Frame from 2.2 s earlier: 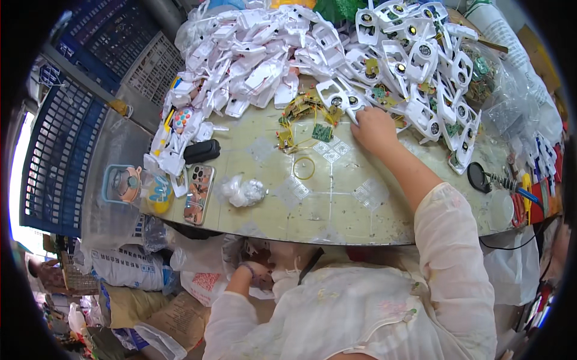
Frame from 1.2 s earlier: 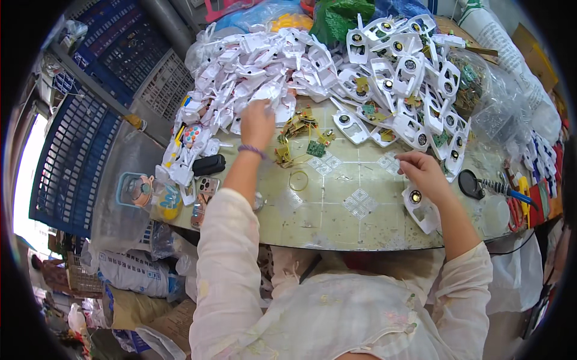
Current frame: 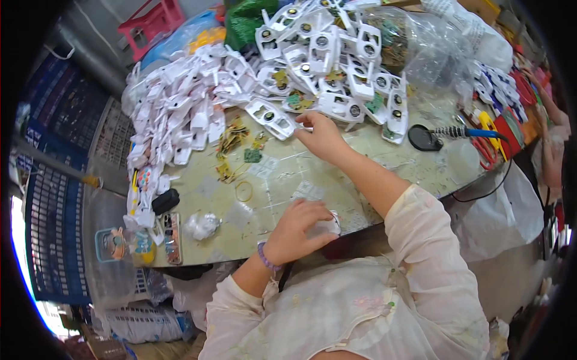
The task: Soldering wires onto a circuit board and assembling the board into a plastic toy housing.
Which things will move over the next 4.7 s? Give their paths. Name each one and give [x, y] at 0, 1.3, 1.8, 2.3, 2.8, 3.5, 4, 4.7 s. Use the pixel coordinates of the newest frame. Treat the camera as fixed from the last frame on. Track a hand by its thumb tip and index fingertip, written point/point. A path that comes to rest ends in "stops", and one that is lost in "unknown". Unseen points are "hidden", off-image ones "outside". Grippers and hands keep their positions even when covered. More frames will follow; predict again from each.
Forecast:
white toy housing front with speaker: hidden [346, 177] [335, 162] [336, 163] [333, 172] stops
small green circuit board: hidden [296, 181] [332, 182] [353, 184] [347, 190] stops
left hand: [329, 233]/[328, 217] [300, 183]/[296, 166] [324, 191]/[324, 160] [321, 176]/[319, 171] [318, 203]/[323, 195] [333, 221]/[336, 211] [339, 218]/[336, 214] [336, 212]/[332, 207]
right hand: [299, 130]/[301, 120] [370, 174]/[365, 173] [342, 179]/[339, 165] [364, 182]/[364, 175] [353, 180]/[350, 173] [350, 227]/[354, 222] [352, 220]/[355, 214] [350, 215]/[352, 195]

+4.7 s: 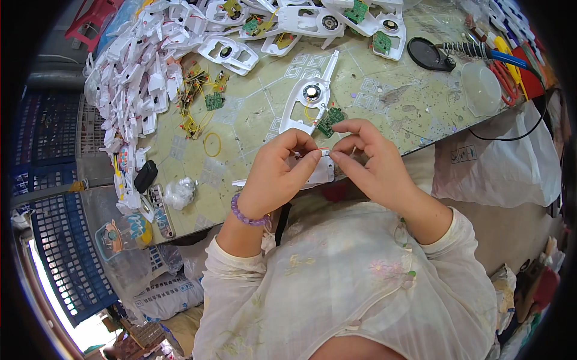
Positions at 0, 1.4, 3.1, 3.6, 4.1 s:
blue and black soldering iron: [498, 56] [498, 56] [498, 56] [504, 57] [467, 148]
left hand: [317, 156]/[313, 149] [309, 166]/[312, 155] [317, 148]/[317, 141] stops
right hand: [337, 158]/[337, 131] [337, 128]/[327, 102] [454, 90]/[467, 84] [500, 49]/[499, 50] [504, 157]/[498, 152]

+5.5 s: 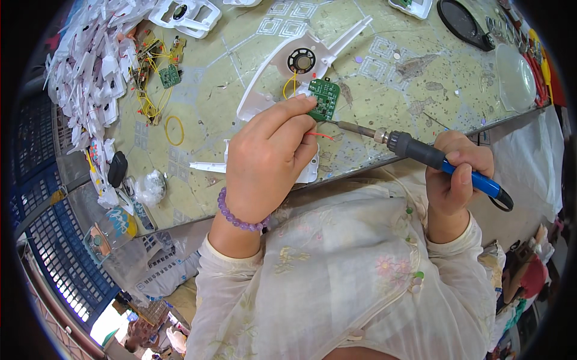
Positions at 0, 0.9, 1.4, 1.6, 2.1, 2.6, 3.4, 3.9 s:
small green circuit board: [323, 100] [322, 100] [322, 101] [322, 100] [320, 101] [314, 91] stops
blue and black soldering iron: [426, 154] [428, 156] [428, 157] [438, 153] [459, 140] [458, 136] [439, 148] [432, 147]
right hand: [465, 171]/[455, 157] [466, 171]/[453, 156] [466, 170]/[454, 156] [474, 166]/[463, 153] [495, 155]/[482, 142] [487, 150]/[477, 137] [462, 160]/[457, 145] [455, 164]/[451, 147]

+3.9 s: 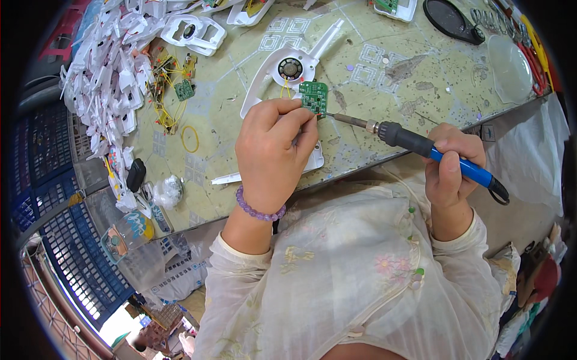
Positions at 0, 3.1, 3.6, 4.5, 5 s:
blue and black soldering iron: [413, 141] [414, 144] [413, 143] [428, 146] hidden
right hand: [446, 158]/[442, 142] [442, 152]/[439, 139] [444, 152]/[440, 139] [462, 146]/[453, 139] unknown

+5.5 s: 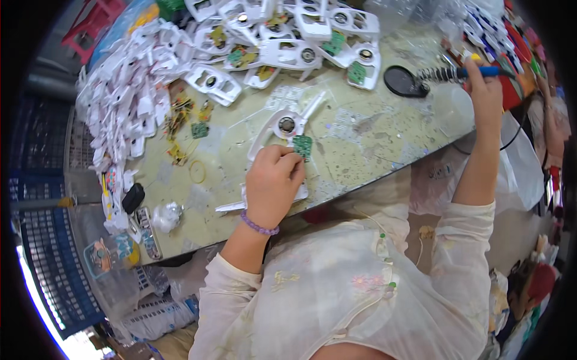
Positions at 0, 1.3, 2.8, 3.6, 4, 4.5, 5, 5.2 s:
white toy housing front with speaker: [278, 130] [294, 129] [228, 168] [227, 149] [226, 163] [237, 186] [238, 191] [202, 270]
white toy housing back with wires: [294, 193] [294, 193] [253, 193] [247, 178] [243, 190] [238, 192] [243, 199] [207, 278]
small green circuit board: [302, 147] [299, 156] [247, 182] [258, 186] [248, 184] hidden hidden hidden
blue and black soldering iron: [478, 72] [462, 76] stops
left hand: [298, 163]/[296, 160] [290, 135]/[284, 132] [256, 189]/[238, 182] [248, 193]/[235, 179] [241, 201]/[235, 195] [239, 222]/[223, 198] [240, 209]/[247, 174] [204, 297]/[212, 250]
right hand: [468, 58]/[465, 64] [319, 138]/[310, 131] [276, 188]/[267, 175] [275, 168]/[263, 157] [277, 181]/[260, 171] [284, 204]/[265, 196] [288, 196]/[277, 186] [312, 173]/[304, 163]

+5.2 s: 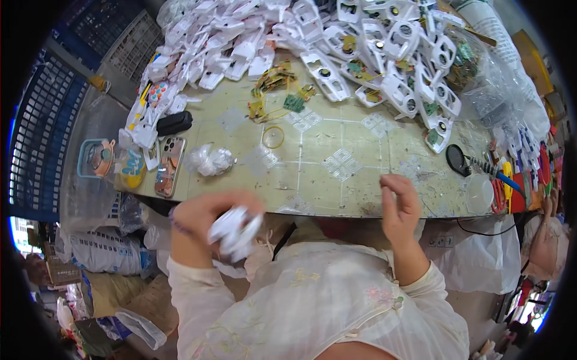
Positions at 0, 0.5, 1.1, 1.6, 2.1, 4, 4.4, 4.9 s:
white toy housing back with wires: hidden hidden hidden [247, 47] [253, 45] [340, 188] stops
white toy housing front with speaker: [348, 9] [348, 9] [348, 9] [348, 9] [348, 9] [348, 9] outside outside
left hand: [222, 257]/[257, 213] [237, 242]/[238, 249] [220, 235]/[202, 241] [241, 59]/[237, 45] [256, 52]/[243, 51] [384, 33]/[382, 23] [384, 2]/[377, 1] outside
right hand: [383, 191]/[384, 180] [406, 183]/[403, 172] [389, 189]/[387, 179] [382, 193]/[382, 184] [380, 196]/[381, 187] [360, 208]/[369, 201] [363, 208]/[370, 205] [370, 197]/[376, 191]

